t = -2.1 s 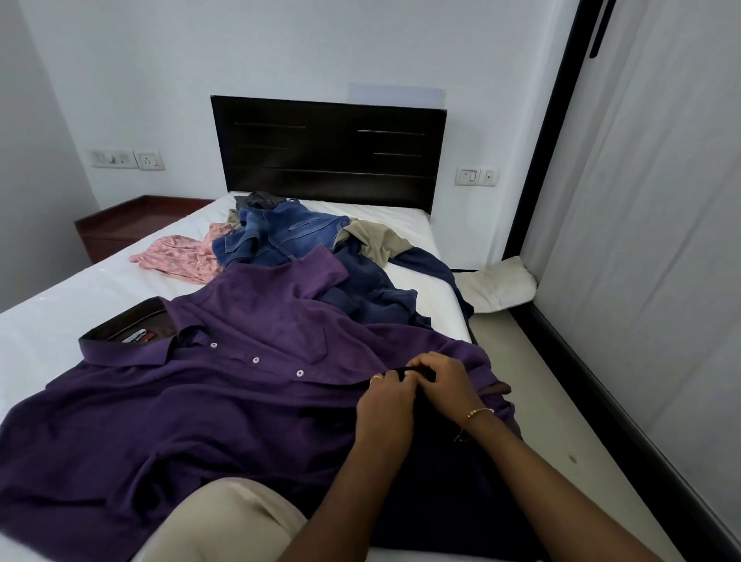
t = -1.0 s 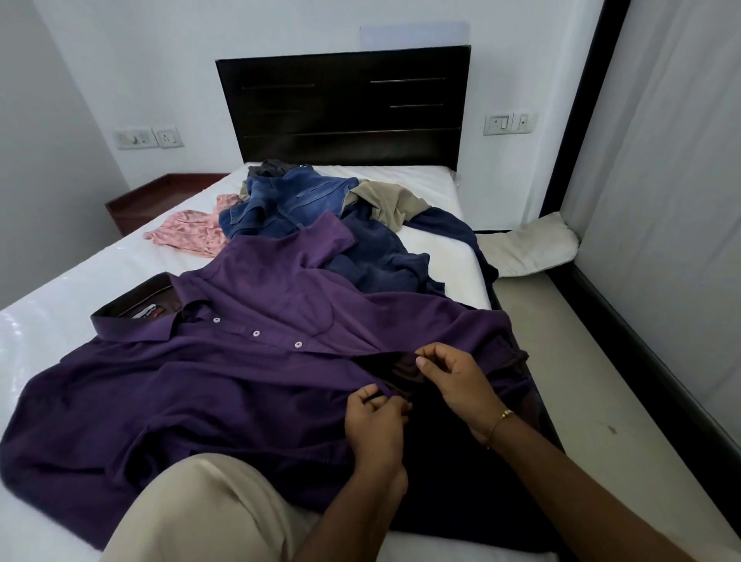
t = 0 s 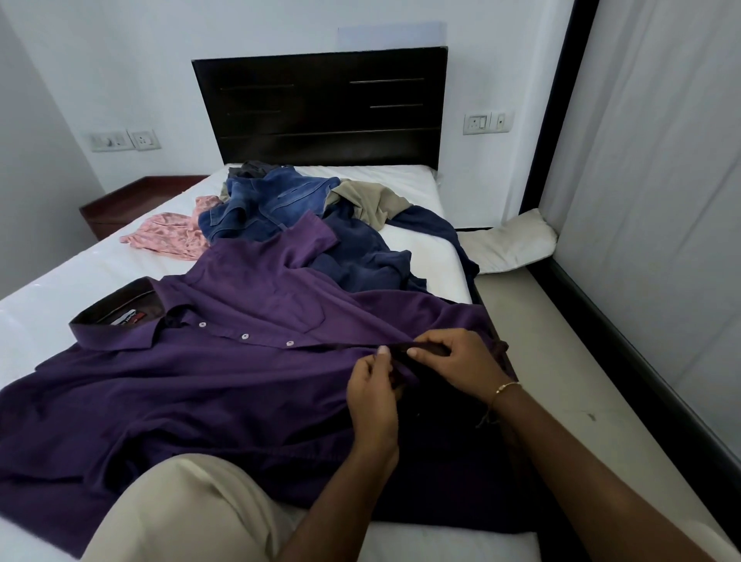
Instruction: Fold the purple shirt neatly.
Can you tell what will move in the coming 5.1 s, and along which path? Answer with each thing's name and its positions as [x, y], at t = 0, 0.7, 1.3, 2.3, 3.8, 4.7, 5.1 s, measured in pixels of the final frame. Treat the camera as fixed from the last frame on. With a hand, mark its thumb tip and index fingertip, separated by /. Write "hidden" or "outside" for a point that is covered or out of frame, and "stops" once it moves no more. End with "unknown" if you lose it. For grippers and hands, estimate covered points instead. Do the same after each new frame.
left hand: [373, 356]/[385, 362] [378, 374]/[386, 371] [381, 381]/[383, 374] [383, 379]/[383, 378] [406, 367]/[361, 336] [411, 368]/[404, 367] [420, 373]/[427, 365]
right hand: [395, 350]/[397, 348] [376, 366]/[371, 363] [380, 370]/[378, 366] [381, 380]/[382, 384] [417, 360]/[418, 354] [420, 351]/[420, 349] [414, 356]/[414, 352]

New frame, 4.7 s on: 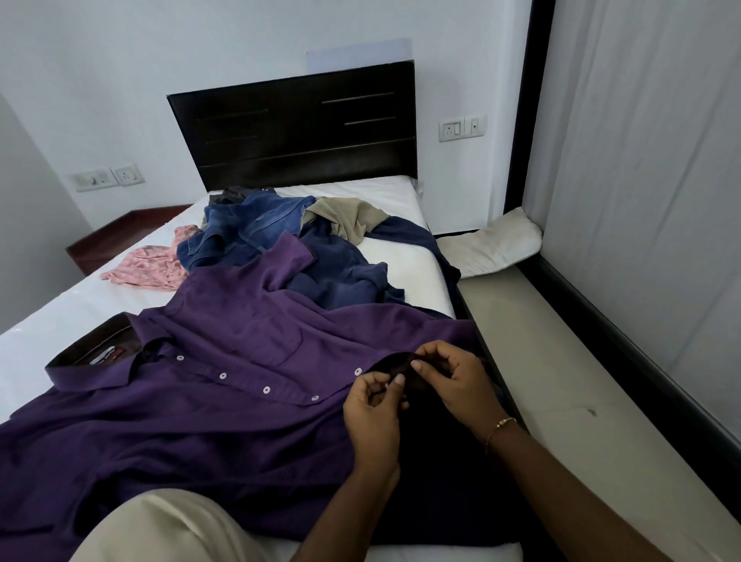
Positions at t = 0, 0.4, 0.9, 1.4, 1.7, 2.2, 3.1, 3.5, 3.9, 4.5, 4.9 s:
purple button-up shirt: [257, 406] [258, 407] [257, 406] [257, 406] [257, 407] [257, 406] [269, 405] [268, 394] [289, 397] [279, 385] [282, 380]
left hand: [388, 381]/[382, 380] [397, 386]/[404, 377] [398, 384]/[395, 379] [394, 392]/[390, 390] [393, 389]/[396, 387] [389, 386]/[386, 388] [390, 374]/[389, 368] [293, 328]/[290, 337] [94, 421]/[92, 432] [61, 385]/[77, 387] [151, 288]/[165, 289]
right hand: [402, 362]/[402, 360] [396, 367]/[396, 364] [396, 375]/[394, 360] [396, 381]/[397, 366] [388, 387]/[394, 366] [392, 377]/[400, 361] [464, 381]/[447, 363] [326, 395]/[314, 395] [199, 416]/[182, 423] [101, 405]/[122, 378] [217, 265]/[191, 251]

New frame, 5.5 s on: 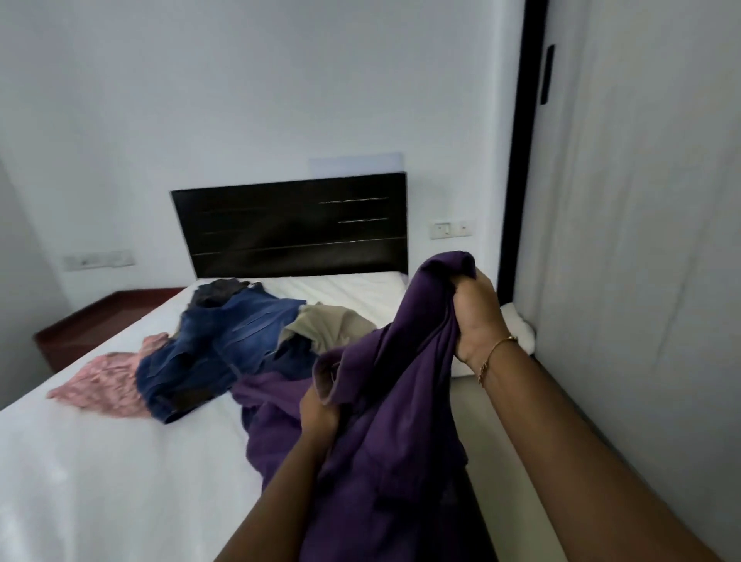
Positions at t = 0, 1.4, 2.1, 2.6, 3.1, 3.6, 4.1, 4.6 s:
purple button-up shirt: [376, 446] [296, 195] [165, 400] hidden hidden hidden hidden outside
left hand: [337, 375]/[332, 376] outside unknown
right hand: [429, 280]/[424, 273] [346, 51]/[353, 80] outside outside outside outside [315, 122]/[325, 158] [80, 409]/[82, 434]

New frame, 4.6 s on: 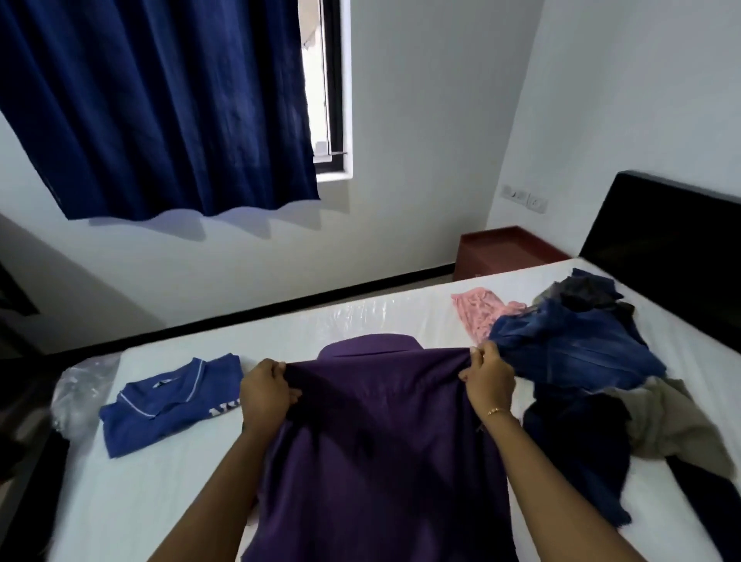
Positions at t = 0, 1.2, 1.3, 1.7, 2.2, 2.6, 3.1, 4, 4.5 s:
purple button-up shirt: [382, 469] [367, 432] [363, 424] [350, 423] [355, 426] [358, 419] [370, 440] [391, 466] [387, 464]
left hand: [269, 366]/[277, 374] [338, 354]/[314, 333] [338, 354]/[317, 335] [424, 426]/[422, 406] [470, 465]/[480, 456] [482, 466]/[480, 458] [472, 469]/[469, 459] [407, 490]/[399, 492] outside
right hand: [464, 351]/[458, 362] [378, 359]/[393, 334] unknown

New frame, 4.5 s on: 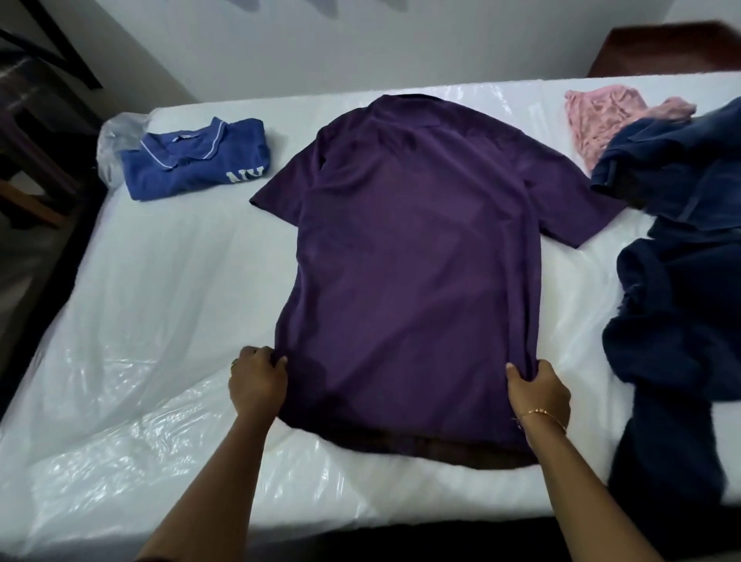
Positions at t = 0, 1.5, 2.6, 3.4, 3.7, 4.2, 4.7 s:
purple button-up shirt: [417, 272] [413, 300] [404, 303] [393, 309] [387, 283] [418, 264] [384, 276]
left hand: [271, 360]/[265, 365] [251, 429]/[218, 429] [313, 448]/[300, 422] [439, 311]/[441, 300] [490, 251]/[483, 232] [491, 222]/[492, 222] [366, 210]/[385, 220]
right hand: [499, 368]/[511, 376] [511, 443]/[519, 442] [467, 442]/[488, 418] [508, 307]/[524, 296] [543, 255]/[578, 279] [534, 217]/[524, 195] [425, 319]/[425, 314]

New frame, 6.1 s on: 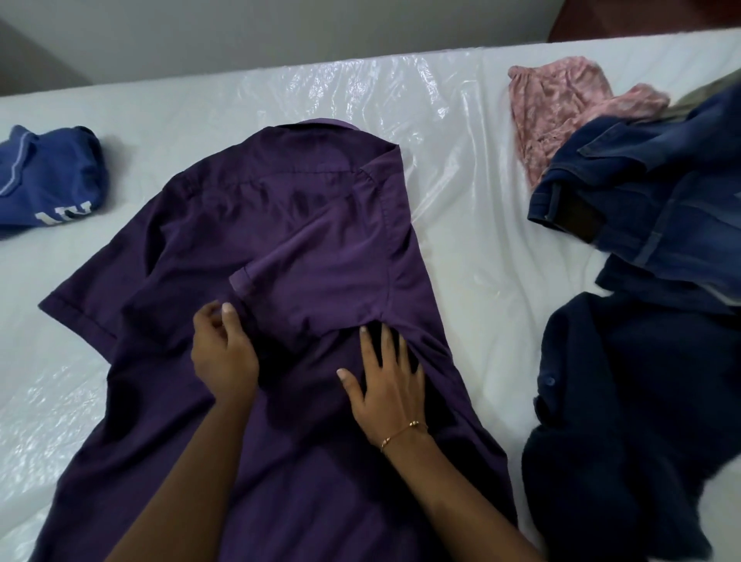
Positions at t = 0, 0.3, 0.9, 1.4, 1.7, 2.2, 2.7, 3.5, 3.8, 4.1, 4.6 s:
purple button-up shirt: [272, 365] [284, 381] [284, 418] [274, 430] [254, 439] [239, 452] [238, 448] [248, 426] [252, 392] [259, 370] [258, 367]
left hand: [218, 314]/[214, 311] [215, 432]/[197, 412] outside/[163, 523] outside outside outside outside [296, 423]/[301, 432] [297, 329]/[274, 338] [261, 301]/[259, 297] [272, 280]/[285, 293]
right hand: [325, 369]/[352, 333] [349, 400]/[381, 356] [350, 487]/[391, 430] [408, 511]/[443, 466] [488, 526]/[519, 505] outside outside [354, 412]/[359, 411] [366, 370]/[361, 361] [353, 363]/[349, 340] [341, 301]/[349, 296]

